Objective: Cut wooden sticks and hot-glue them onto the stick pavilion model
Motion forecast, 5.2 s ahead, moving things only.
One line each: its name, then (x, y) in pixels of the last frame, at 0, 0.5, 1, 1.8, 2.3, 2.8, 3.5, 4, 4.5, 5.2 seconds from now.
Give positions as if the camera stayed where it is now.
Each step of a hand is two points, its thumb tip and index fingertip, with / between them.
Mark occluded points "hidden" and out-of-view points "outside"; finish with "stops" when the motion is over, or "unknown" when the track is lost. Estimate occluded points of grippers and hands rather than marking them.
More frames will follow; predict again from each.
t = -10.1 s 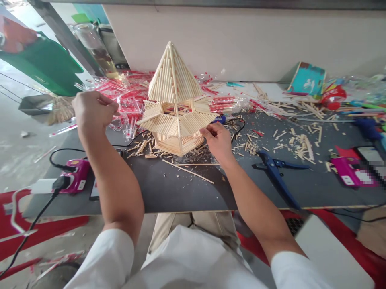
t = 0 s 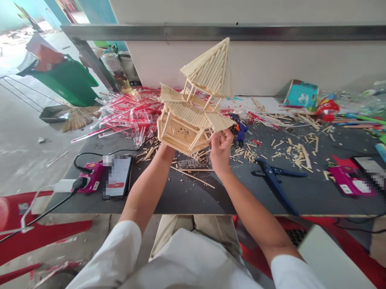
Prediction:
wooden stick pavilion model: hidden (194, 101) (222, 94) (227, 97) (221, 99) (222, 103) (203, 106) (203, 105) (212, 104) (210, 108)
right hand: (212, 134)/(221, 127) (200, 139)/(197, 139) (222, 129)/(221, 126) (233, 125)/(232, 123) (230, 128)/(227, 126) (228, 131)/(223, 130) (215, 131)/(213, 132) (215, 132)/(217, 128) (218, 132)/(223, 126) (212, 132)/(218, 125)

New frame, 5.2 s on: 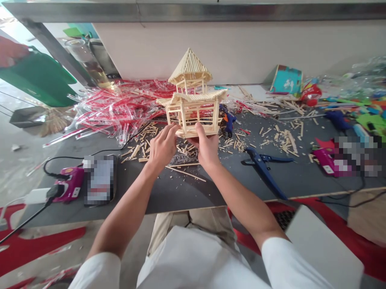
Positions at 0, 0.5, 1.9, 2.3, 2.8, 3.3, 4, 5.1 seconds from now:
clear plastic ruler: (187, 159) (187, 159) (187, 159) (187, 159) (190, 158) (191, 157) (282, 58) (213, 109)
left hand: (173, 136)/(180, 127) (169, 134)/(177, 123) (159, 154)/(160, 155) (164, 175)/(168, 168) (172, 163)/(177, 157) (174, 158)/(176, 158) (164, 86)/(171, 90) (187, 118)/(180, 126)
right hand: (197, 123)/(204, 116) (197, 123)/(200, 122) (206, 162)/(209, 165) (211, 172)/(206, 169) (202, 158)/(197, 154) (211, 157)/(210, 160) (255, 52)/(270, 60) (237, 110)/(241, 115)

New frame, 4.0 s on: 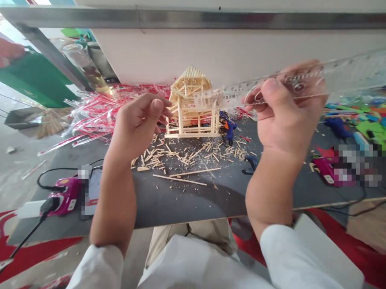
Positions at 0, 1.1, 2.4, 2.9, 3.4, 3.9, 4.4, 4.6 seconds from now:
clear plastic ruler: (288, 84) (213, 124) (166, 99) (216, 106) (210, 118) (210, 123) (212, 127) (211, 127)
left hand: (163, 105)/(170, 105) (187, 131)/(180, 138) (197, 112)/(190, 122) (164, 108)/(159, 116) (170, 117)/(172, 122) (182, 130)/(179, 134) (181, 126)/(179, 133) (180, 129)/(181, 132)
right hand: (260, 76)/(274, 81) (238, 123)/(242, 127) (208, 122)/(206, 112) (256, 106)/(254, 103) (242, 114)/(241, 114) (239, 119)/(239, 120) (241, 120)/(240, 121) (236, 122)/(238, 124)

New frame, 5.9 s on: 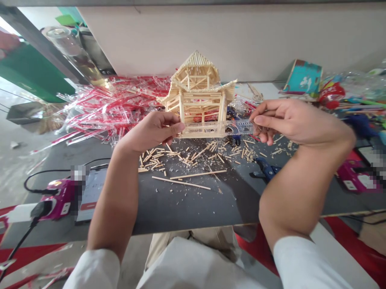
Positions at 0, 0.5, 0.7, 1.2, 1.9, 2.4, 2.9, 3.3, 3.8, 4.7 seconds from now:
right hand: (249, 121)/(254, 123) (248, 122)/(254, 124) (247, 122)/(253, 125) (244, 124)/(252, 128) (234, 130)/(243, 134) (234, 130)/(246, 136) (234, 127)/(246, 132) (231, 128)/(243, 132) stops

